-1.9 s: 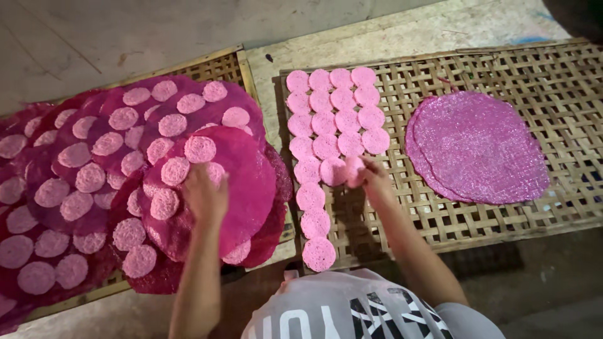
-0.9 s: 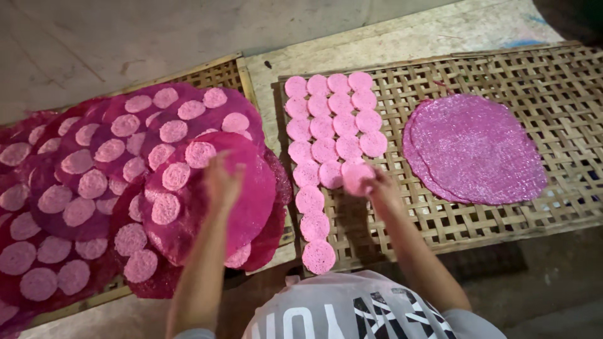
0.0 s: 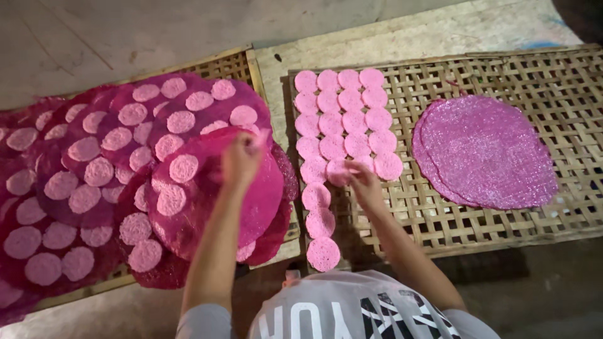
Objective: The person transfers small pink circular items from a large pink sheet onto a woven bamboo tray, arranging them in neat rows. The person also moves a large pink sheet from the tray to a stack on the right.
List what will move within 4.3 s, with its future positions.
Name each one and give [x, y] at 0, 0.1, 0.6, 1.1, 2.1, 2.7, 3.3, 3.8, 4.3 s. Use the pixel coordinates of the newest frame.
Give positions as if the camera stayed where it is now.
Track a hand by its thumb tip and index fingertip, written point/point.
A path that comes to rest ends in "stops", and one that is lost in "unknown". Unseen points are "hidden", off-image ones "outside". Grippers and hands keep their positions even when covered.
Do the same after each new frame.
small pink disc: [258, 141] [312, 165] [337, 191] stops
small pink disc: [184, 168] [184, 168] [180, 162] [183, 161] [366, 193] [369, 189] stops
small pink disc: [171, 200] [171, 200] [171, 200] [171, 197] [172, 193] [212, 170] [397, 186] stops
round magenta mesh sheet: [219, 193] [219, 193] [219, 193] [219, 193] [219, 193] [219, 193] [230, 188] [234, 189] [417, 156]
left hand: [259, 150]/[254, 145] [301, 169]/[292, 159] [195, 163]/[167, 162] [182, 159]/[160, 154] [178, 201]/[158, 189] [220, 185]/[201, 166] [298, 216]/[281, 189] [285, 202]/[284, 198] [329, 228]/[319, 208]
right hand: [350, 170]/[350, 160] [340, 173]/[333, 166] [350, 189]/[348, 174] [347, 186]/[347, 171] [373, 194]/[376, 184] [343, 194]/[343, 183] [403, 185]/[406, 173] [368, 186]/[369, 172] [490, 148]/[482, 142]

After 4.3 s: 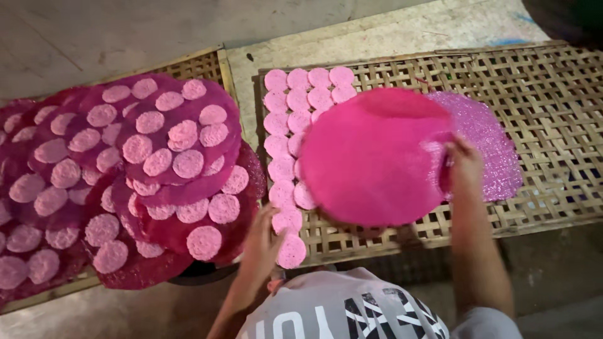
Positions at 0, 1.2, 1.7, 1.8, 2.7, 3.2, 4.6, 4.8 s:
small pink disc: [184, 133] [184, 133] [186, 171] [196, 193] [290, 205] [305, 211] [298, 211] [298, 211]
small pink disc: [214, 135] [214, 135] [222, 172] [237, 193] [237, 193] [242, 187] [309, 233] [303, 238]
small pink disc: [157, 162] [157, 162] [166, 199] [182, 218] [182, 218] [182, 218] [197, 213] [281, 235]
small pink disc: [213, 115] [213, 115] [209, 152] [228, 163] stops
small pink disc: hidden [159, 111] [196, 124] [214, 133] stops
small pink disc: [169, 101] [169, 101] [171, 135] [184, 142] stops
small pink disc: [150, 121] hidden [148, 156] [164, 166] stops
small pink disc: [138, 148] [138, 148] [137, 184] [154, 198] stops
round magenta mesh sheet: [377, 157] [429, 143] stops
round magenta mesh sheet: [179, 132] [166, 151] [172, 168] [172, 184] [188, 178] stops
left hand: [288, 230]/[279, 210] [198, 167]/[200, 160] [194, 197]/[196, 205] [210, 221]/[211, 216] [272, 216]/[265, 197] [242, 195]/[229, 184] [205, 215]/[200, 213] [266, 243]/[261, 226]
right hand: [449, 148]/[442, 143] [403, 190]/[405, 179] [412, 209]/[416, 200] [408, 209]/[410, 200] [306, 201]/[301, 196] [313, 212]/[316, 196] [291, 237]/[288, 226] [297, 223]/[288, 222]

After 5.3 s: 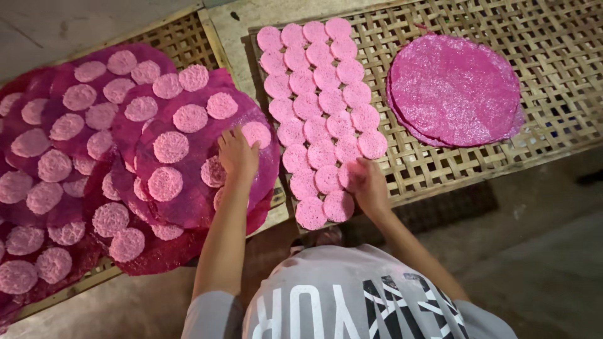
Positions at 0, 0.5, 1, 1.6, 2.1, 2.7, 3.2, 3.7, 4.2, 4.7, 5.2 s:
small pink disc: [255, 135] [336, 174] [373, 185] [366, 201] stops
small pink disc: [215, 171] [215, 171] [215, 171] [219, 175] [223, 169] [383, 179] [377, 172] stops
small pink disc: [221, 105] [221, 105] [221, 105] [221, 105] [221, 105] [221, 105] [221, 110] [323, 168] [391, 192] [382, 197] [382, 197]
small pink disc: [222, 200] [222, 200] [222, 200] [222, 200] [222, 200] [222, 200] [222, 200] [222, 200] [236, 203] [303, 199] [390, 33]
small pink disc: [190, 118] [190, 118] [190, 118] [190, 118] [190, 118] [190, 118] [190, 118] [190, 118] [190, 118] [190, 118] [174, 118]
left hand: [259, 144]/[240, 128] [331, 184]/[325, 166] [234, 206]/[225, 182] [217, 190]/[205, 180] [219, 167]/[199, 154] [284, 155]/[278, 144] [223, 113]/[205, 103] [317, 178]/[314, 158] [231, 211]/[222, 190] [292, 199]/[285, 187] [195, 109]/[175, 105]
right hand: [355, 177]/[360, 159] [354, 168]/[341, 164] [382, 200]/[374, 188] [376, 202]/[381, 193] [376, 197]/[378, 185] [386, 181]/[386, 166] [385, 169]/[389, 153] [345, 167]/[333, 164] [393, 193]/[396, 178] [339, 181]/[318, 183] [386, 35]/[387, 19]

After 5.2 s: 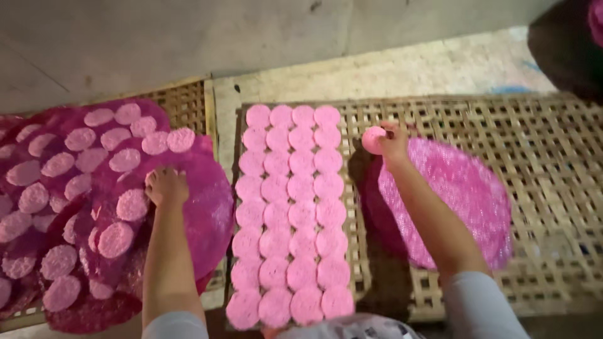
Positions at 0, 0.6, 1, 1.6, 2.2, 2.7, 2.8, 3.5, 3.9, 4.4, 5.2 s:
small pink disc: [374, 140] [360, 120] stops
small pink disc: [158, 179] [188, 178] [322, 163] [386, 117] [381, 115] stops
small pink disc: [133, 205] [133, 205] [133, 205] [133, 205] [153, 195] [334, 164] [373, 133] [402, 114] stops
small pink disc: [115, 239] [115, 239] [115, 239] [115, 239] [115, 239] [115, 239] [115, 239] [133, 213] [322, 180] [431, 110] [427, 114]
round magenta mesh sheet: [168, 221] [168, 221] [168, 221] [168, 221] [168, 221] [168, 221] [168, 221] [188, 218] [276, 186] [298, 181] [290, 179]
left hand: [184, 172]/[169, 165] [187, 182]/[174, 173] [315, 169]/[305, 157] [223, 186]/[195, 176] [158, 193]/[141, 196] [268, 200]/[256, 177] [207, 205]/[187, 187] [140, 216]/[131, 215] [311, 184]/[304, 173] [340, 229]/[323, 189] [309, 235]/[293, 209]
right hand: [376, 139]/[378, 125] [363, 119]/[368, 103] [327, 146]/[317, 155] [381, 112]/[387, 109] [385, 149]/[385, 137] [347, 163]/[347, 160] [378, 141]/[378, 138] [392, 116]/[407, 102] [322, 174]/[314, 169] [432, 110]/[435, 101] [325, 153]/[329, 152]

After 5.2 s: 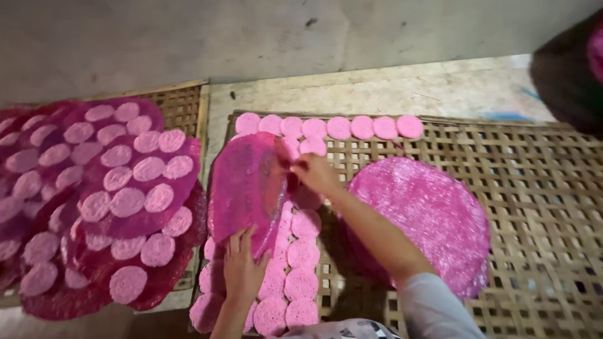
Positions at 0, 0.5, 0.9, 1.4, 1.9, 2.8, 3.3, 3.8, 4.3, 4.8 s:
small pink disc: hidden hidden hidden hidden hidden [132, 180] [276, 248] [286, 229] [346, 152] [337, 142]
small pink disc: hidden hidden hidden hidden hidden [96, 171] [201, 222] [210, 203] [216, 190] [238, 174]
small pink disc: hidden hidden hidden hidden hidden hidden [251, 243] [257, 230] stops
small pink disc: hidden hidden hidden hidden hidden [110, 185] [217, 245] [224, 230] stops
small pink disc: hidden hidden hidden hidden hidden [127, 202] [226, 274] [263, 273] stops
small pink disc: hidden hidden hidden hidden hidden [89, 214] [186, 274] [191, 258] stops
small pink disc: [171, 140] [171, 140] [171, 140] [171, 140] [171, 140] [163, 147] [194, 141] stops
round magenta mesh sheet: [249, 195] [392, 194] [406, 202] [402, 212] [505, 207] [535, 228] stops
round magenta mesh sheet: [139, 186] [139, 186] [139, 186] [139, 186] [139, 186] [120, 196] [225, 263] [232, 250] [243, 238] [243, 238]
stack of purple-pink mesh sheets: [415, 230] [415, 230] [405, 218] [408, 222] [508, 215] [533, 230] stops
left hand: [267, 252]/[251, 226] [221, 302]/[199, 279] [231, 327]/[214, 305] [335, 305]/[322, 287] [266, 313]/[251, 300] [159, 186]/[163, 188] [276, 292]/[270, 260] [245, 230]/[236, 210] [217, 195]/[215, 184] [237, 180]/[232, 164]
right hand: [293, 167]/[298, 165] [461, 190]/[465, 187] [462, 208]/[494, 208] [460, 226]/[474, 212] [534, 210]/[548, 198] [439, 241]/[453, 233] [359, 239]/[357, 225] [296, 237]/[292, 228] [350, 142]/[347, 137] [339, 139]/[343, 126]

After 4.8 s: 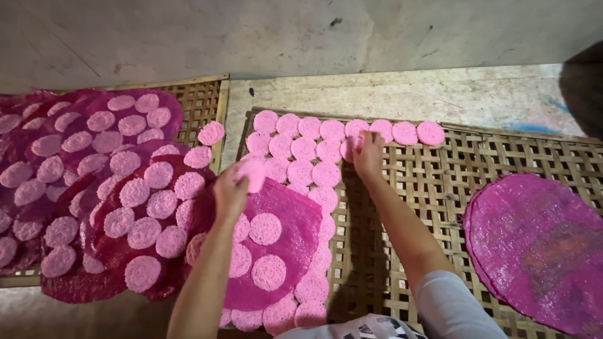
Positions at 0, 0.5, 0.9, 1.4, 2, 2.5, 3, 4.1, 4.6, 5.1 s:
small pink disc: [251, 174] [372, 158] [373, 147] stops
small pink disc: [265, 229] [264, 229] [264, 229] [315, 233] [397, 154] stops
small pink disc: [237, 228] [237, 228] [237, 228] [237, 228] [234, 229] [315, 203] [347, 184] [421, 154] stops
small pink disc: [269, 272] [269, 272] [269, 272] [269, 272] [269, 272] [267, 270] [266, 268] [266, 261] [317, 224] [339, 170]
left hand: [248, 179]/[245, 162] [295, 213]/[287, 191] [257, 235]/[251, 219] [315, 243]/[307, 230] [236, 236]/[222, 218] [319, 217]/[305, 193] [270, 277]/[262, 245] [265, 265]/[260, 262] [321, 238]/[314, 218] [209, 149]/[200, 139]
right hand: [353, 146]/[359, 134] [370, 162]/[371, 159] [374, 149]/[383, 136] [326, 216]/[312, 224] [401, 155]/[404, 145] [346, 183]/[337, 200] [385, 173]/[383, 165] [427, 152]/[434, 141] [332, 212]/[319, 215] [340, 172]/[345, 157]

